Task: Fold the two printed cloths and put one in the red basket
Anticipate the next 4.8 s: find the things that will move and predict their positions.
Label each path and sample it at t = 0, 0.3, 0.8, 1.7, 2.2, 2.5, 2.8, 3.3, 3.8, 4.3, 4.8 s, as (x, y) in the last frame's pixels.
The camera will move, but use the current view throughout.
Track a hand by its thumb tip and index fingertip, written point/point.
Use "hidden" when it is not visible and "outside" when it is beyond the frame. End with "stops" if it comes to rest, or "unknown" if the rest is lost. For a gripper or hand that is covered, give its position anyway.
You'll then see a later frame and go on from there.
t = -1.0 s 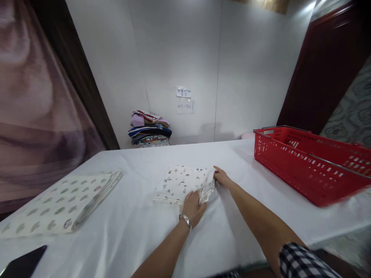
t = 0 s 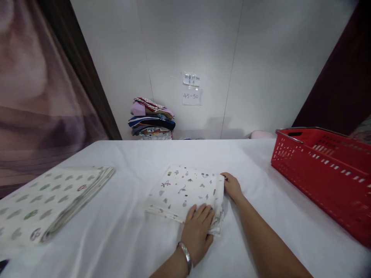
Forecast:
white cloth with small prints: (187, 195) (191, 196) (191, 196) (192, 195) (193, 196) (194, 200) stops
left hand: (212, 235)/(217, 213) (216, 239)/(218, 215) (218, 239)/(218, 214) (149, 203)/(147, 195) (152, 203)/(150, 194) (170, 193)/(164, 183) (179, 201)/(172, 189) (191, 180)/(184, 170) (195, 180)/(189, 170) (186, 192)/(180, 180) (186, 186)/(182, 178)
right hand: (224, 180)/(218, 175) (226, 176)/(222, 170) (196, 202)/(194, 191) (183, 228)/(180, 207) (185, 239)/(179, 212) (200, 197)/(201, 180) (207, 191)/(210, 180) (207, 191)/(210, 180) (195, 200)/(198, 183) (194, 205)/(197, 189) (181, 234)/(183, 205)

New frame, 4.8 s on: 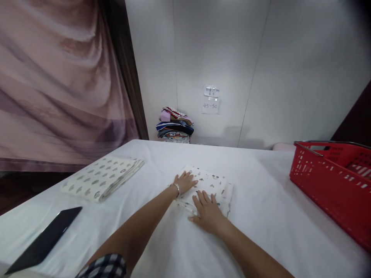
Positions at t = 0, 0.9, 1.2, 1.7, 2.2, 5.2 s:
left hand: (197, 182)/(194, 175) (216, 183)/(212, 173) (211, 178)/(207, 170) (195, 180)/(191, 171) unknown
right hand: (190, 217)/(193, 196) (215, 190)/(220, 182) (212, 192)/(218, 183) stops

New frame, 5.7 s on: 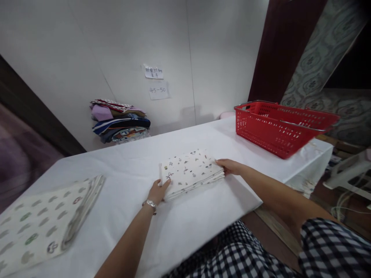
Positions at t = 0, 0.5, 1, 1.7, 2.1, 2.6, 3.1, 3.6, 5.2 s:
left hand: (171, 180)/(160, 180) (171, 185)/(160, 182) (170, 188)/(165, 194) (169, 189)/(164, 196) (168, 190)/(164, 195) (169, 190)/(165, 193) (183, 190)/(177, 179) (188, 186)/(181, 175) (168, 175)/(161, 172)
right hand: (214, 162)/(213, 166) (218, 163)/(223, 169) (217, 164)/(223, 168) (218, 172)/(225, 174) (218, 172)/(224, 173) (219, 171)/(224, 174) (213, 184)/(209, 170) (204, 179)/(202, 165) (207, 163)/(209, 153)

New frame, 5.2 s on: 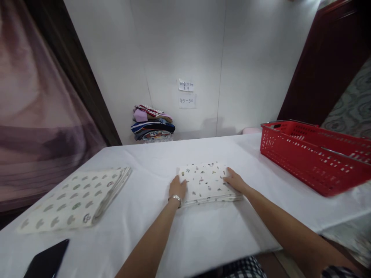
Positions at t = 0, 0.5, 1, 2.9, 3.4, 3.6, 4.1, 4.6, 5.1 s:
white cloth with small prints: (207, 182) (207, 183) (216, 182) (211, 179) (209, 179) (209, 179) (208, 181) (209, 181) (209, 185)
left hand: (184, 180)/(178, 176) (185, 182)/(177, 182) (199, 190)/(189, 185) (192, 190)/(180, 182) (187, 188)/(176, 182) (186, 186)/(176, 183) (184, 189)/(178, 183) (183, 190)/(177, 184) (179, 181)/(170, 173)
right hand: (224, 177)/(227, 167) (226, 176)/(226, 178) (235, 171)/(239, 168) (232, 176)/(236, 173) (236, 179)/(236, 177) (239, 179)/(236, 182) (235, 185)/(236, 178) (228, 172)/(227, 163) (212, 171)/(212, 167)

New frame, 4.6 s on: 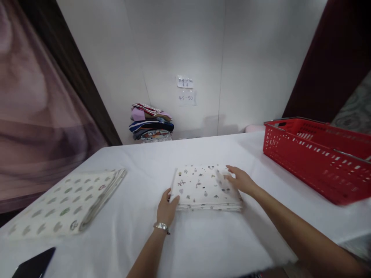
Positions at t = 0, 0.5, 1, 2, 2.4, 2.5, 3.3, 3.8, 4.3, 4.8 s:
white cloth with small prints: (205, 187) (205, 191) (203, 189) (194, 193) stops
left hand: (177, 196)/(171, 189) (173, 186)/(165, 177) (173, 175)/(166, 179) (177, 192)/(166, 186) (178, 196)/(166, 188) (178, 198)/(166, 189) (181, 229)/(183, 218) (179, 225)/(183, 220) (189, 228)/(190, 220) (200, 224)/(200, 221)
right hand: (226, 176)/(225, 167) (209, 175)/(210, 169) (215, 174)/(218, 176) (213, 182)/(213, 185) (211, 186)/(212, 184) (212, 187)/(213, 184) (211, 222)/(204, 215) (210, 222)/(204, 218) (210, 215)/(205, 218) (211, 215)/(205, 215)

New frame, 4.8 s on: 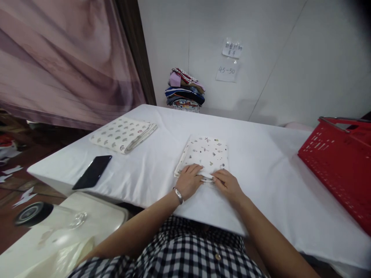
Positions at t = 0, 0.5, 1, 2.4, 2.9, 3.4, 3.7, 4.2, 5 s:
white cloth with small prints: (204, 158) (204, 158) (204, 160) (203, 160) (204, 161) (206, 164) (208, 164) stops
left hand: (204, 181)/(204, 180) (202, 181)/(203, 182) (183, 175)/(186, 175) (188, 155)/(184, 151) (191, 152)/(184, 150) (191, 149)/(191, 153) (192, 150)/(195, 157) (193, 152)/(200, 160) (196, 152)/(196, 155)
right hand: (215, 179)/(210, 177) (216, 179)/(210, 174) (211, 186)/(204, 174) (221, 158)/(226, 151) (221, 153)/(229, 152) (224, 155)/(230, 151) (227, 155)/(230, 151) (226, 154)/(230, 152) (228, 154)/(233, 151)

